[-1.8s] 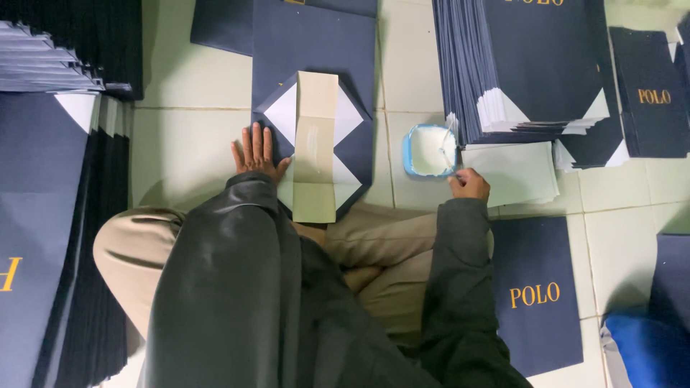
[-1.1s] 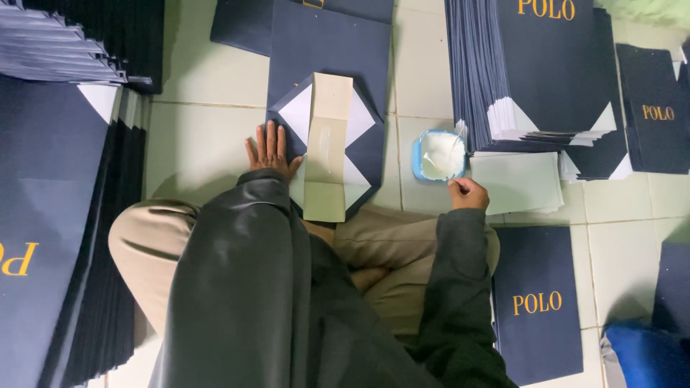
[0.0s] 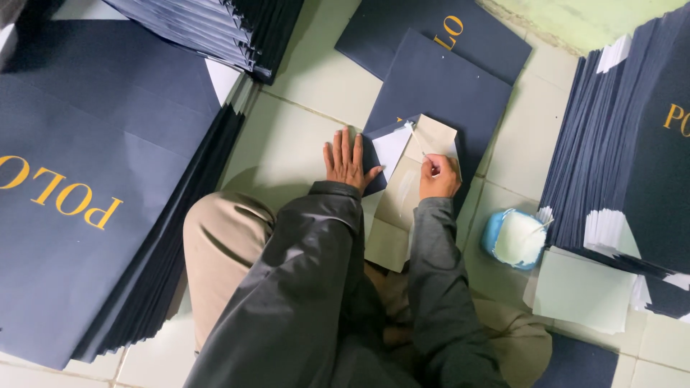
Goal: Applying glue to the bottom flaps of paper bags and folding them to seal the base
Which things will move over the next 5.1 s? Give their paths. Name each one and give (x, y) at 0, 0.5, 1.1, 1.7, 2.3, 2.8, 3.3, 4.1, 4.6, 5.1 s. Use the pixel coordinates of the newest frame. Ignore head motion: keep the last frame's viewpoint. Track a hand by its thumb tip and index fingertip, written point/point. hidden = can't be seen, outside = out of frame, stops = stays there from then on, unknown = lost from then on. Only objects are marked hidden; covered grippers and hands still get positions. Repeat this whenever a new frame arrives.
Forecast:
thin glue applicator stick: (419, 144) (399, 150) (400, 150) (385, 151) (393, 151) (452, 155) (447, 153) (432, 155) (517, 252) (510, 250)
left hand: (383, 170)/(359, 135) (383, 171)/(359, 136) (382, 171)/(359, 135) (381, 171)/(358, 136) (381, 170)/(359, 136) (378, 169)/(379, 130) stops
right hand: (425, 159)/(427, 156) (408, 162)/(408, 160) (406, 161)/(406, 159) (396, 165)/(395, 162) (401, 165)/(402, 162) (448, 169)/(450, 167) (443, 165)/(444, 164) (431, 172)/(432, 168) (521, 262)/(525, 259) (518, 268)/(521, 264)

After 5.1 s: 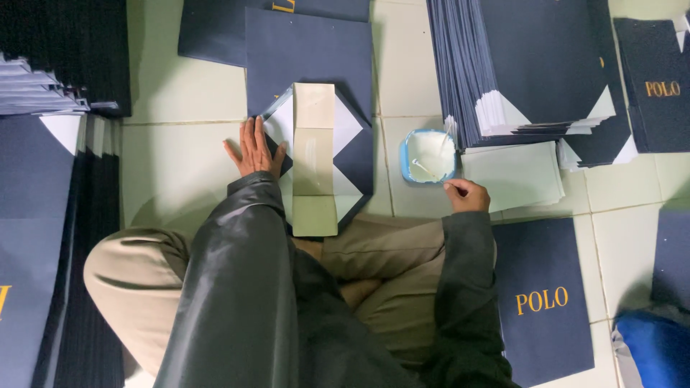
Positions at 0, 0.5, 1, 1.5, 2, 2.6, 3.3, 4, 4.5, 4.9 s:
thin glue applicator stick: (431, 174) (388, 134) (361, 118) (369, 124) (353, 107) (392, 137) (449, 161) (445, 143) stops
left hand: (285, 148)/(257, 118) (284, 148)/(257, 118) (283, 149)/(257, 118) (283, 149)/(257, 118) (283, 150)/(257, 119) (287, 147)/(259, 116) (285, 147)/(255, 115) (284, 147)/(252, 112) (277, 166)/(270, 136) (280, 167)/(270, 139)
right hand: (445, 186)/(446, 182) (402, 147)/(404, 141) (372, 126)/(373, 122) (381, 132)/(382, 129) (366, 115)/(367, 112) (407, 148)/(407, 144) (461, 174)/(461, 170) (355, 137)/(355, 112) (361, 143)/(336, 130) (294, 159)/(279, 141)

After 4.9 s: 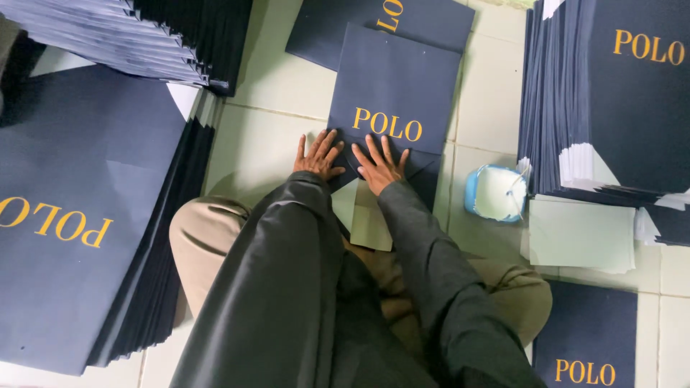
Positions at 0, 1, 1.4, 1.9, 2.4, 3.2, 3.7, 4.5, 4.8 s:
navy POLO paper bag: (388, 131) (388, 133) (390, 133) (389, 132) (383, 133) (383, 131) (384, 128) (379, 97) (380, 102)
thin glue applicator stick: (517, 181) (517, 181) (517, 181) (517, 181) (517, 181) (517, 181) (517, 181) (517, 181) (521, 204)
left hand: (344, 172)/(341, 144) (347, 174)/(336, 142) (351, 180)/(353, 161) (358, 170)/(338, 141) (402, 183)/(386, 148) (402, 183)/(385, 146) (386, 176)/(380, 148) (352, 170)/(354, 135) (348, 176)/(353, 140)
right hand: (361, 168)/(352, 148) (373, 191)/(356, 176) (374, 188)/(356, 176) (411, 174)/(409, 164) (420, 178)/(421, 159) (435, 168)/(434, 146) (405, 194)/(405, 170) (454, 172)/(454, 156) (523, 223)/(528, 216)

